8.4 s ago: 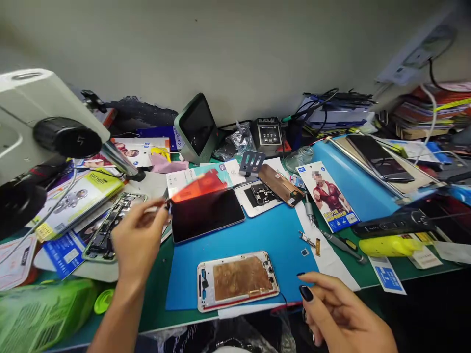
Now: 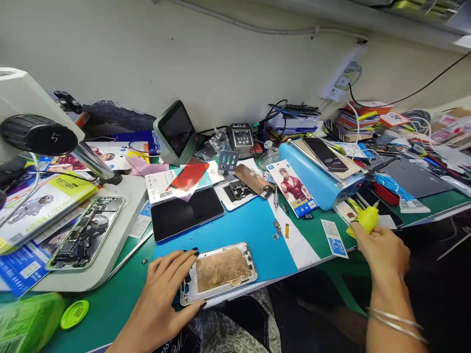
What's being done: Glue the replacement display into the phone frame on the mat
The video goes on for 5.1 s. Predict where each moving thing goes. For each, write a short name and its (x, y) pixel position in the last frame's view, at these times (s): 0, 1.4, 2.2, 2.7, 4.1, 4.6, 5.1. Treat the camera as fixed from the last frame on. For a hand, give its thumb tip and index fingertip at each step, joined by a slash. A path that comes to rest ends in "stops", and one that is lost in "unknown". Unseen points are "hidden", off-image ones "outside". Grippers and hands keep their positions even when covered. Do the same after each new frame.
yellow glue bottle with needle tip: (365, 221) (283, 273) (336, 238) (336, 232) (331, 232) stops
left hand: (195, 291)/(197, 257) (196, 294)/(196, 259) (245, 249)/(249, 254) (250, 251)/(251, 258) (228, 282)/(230, 248) (224, 280)/(229, 250) (227, 286)/(234, 259)
right hand: (349, 219)/(363, 232) (293, 280)/(276, 263) (327, 242)/(332, 235) (332, 244)/(355, 233) (251, 246)/(254, 259) (250, 251)/(251, 261) (251, 259)/(260, 266)

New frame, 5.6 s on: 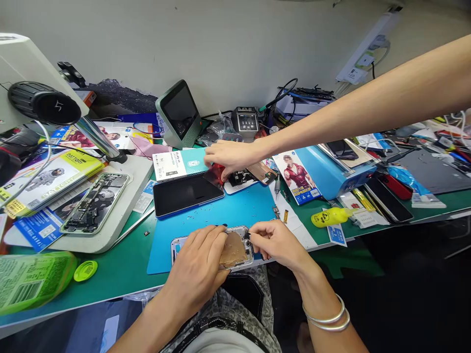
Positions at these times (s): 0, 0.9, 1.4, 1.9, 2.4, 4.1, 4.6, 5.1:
red translucent protective film: (216, 175) (216, 175) (216, 175) (216, 175) (216, 175) hidden (310, 248) (227, 276)
white phone frame with copper plate: (212, 251) (215, 258) (216, 261) (218, 261) (220, 263) (221, 248) stops
left hand: (220, 258)/(229, 237) (227, 266)/(233, 243) (227, 268)/(232, 242) (233, 272)/(236, 243) (230, 272)/(236, 243) unknown
right hand: (252, 237)/(253, 247) (253, 244)/(260, 252) (260, 245)/(257, 253) (254, 237)/(264, 254) (257, 244)/(260, 254) unknown

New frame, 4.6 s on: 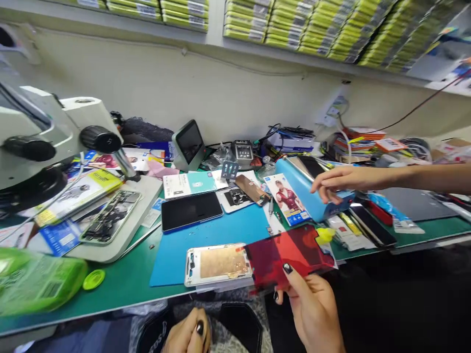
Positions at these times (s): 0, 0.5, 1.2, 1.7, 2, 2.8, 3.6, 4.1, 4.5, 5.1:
red translucent protective film: (288, 256) (210, 269) (209, 233) (205, 233) (204, 229) (223, 233) (226, 233) (227, 232) (228, 234) (227, 237)
white phone frame with copper plate: (218, 264) (218, 264) (217, 261) (215, 263) (215, 262) (214, 274) stops
right hand: (280, 267)/(280, 289) (252, 301)/(247, 273) (229, 274)/(219, 259) (224, 271)/(216, 258) (223, 269)/(215, 257) (254, 273)/(258, 246) (245, 273)/(249, 243) (249, 275)/(252, 250) (251, 275)/(252, 260) (249, 284)/(250, 272)

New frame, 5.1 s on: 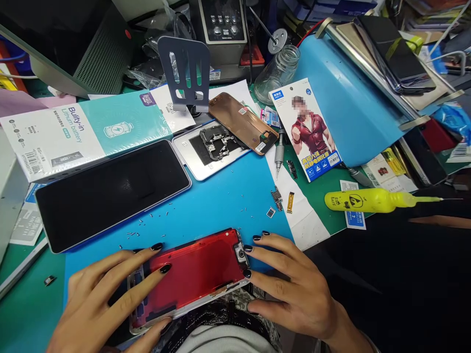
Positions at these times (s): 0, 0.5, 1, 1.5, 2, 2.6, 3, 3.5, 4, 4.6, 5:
right hand: (249, 303)/(251, 280) (252, 301)/(253, 278) (254, 291)/(260, 263) (252, 294)/(255, 277) (252, 293)/(255, 271) (250, 309)/(251, 278) (248, 305)/(251, 267) (250, 305)/(251, 271) (249, 300)/(251, 269) (244, 273)/(245, 267) (246, 264)/(246, 267)

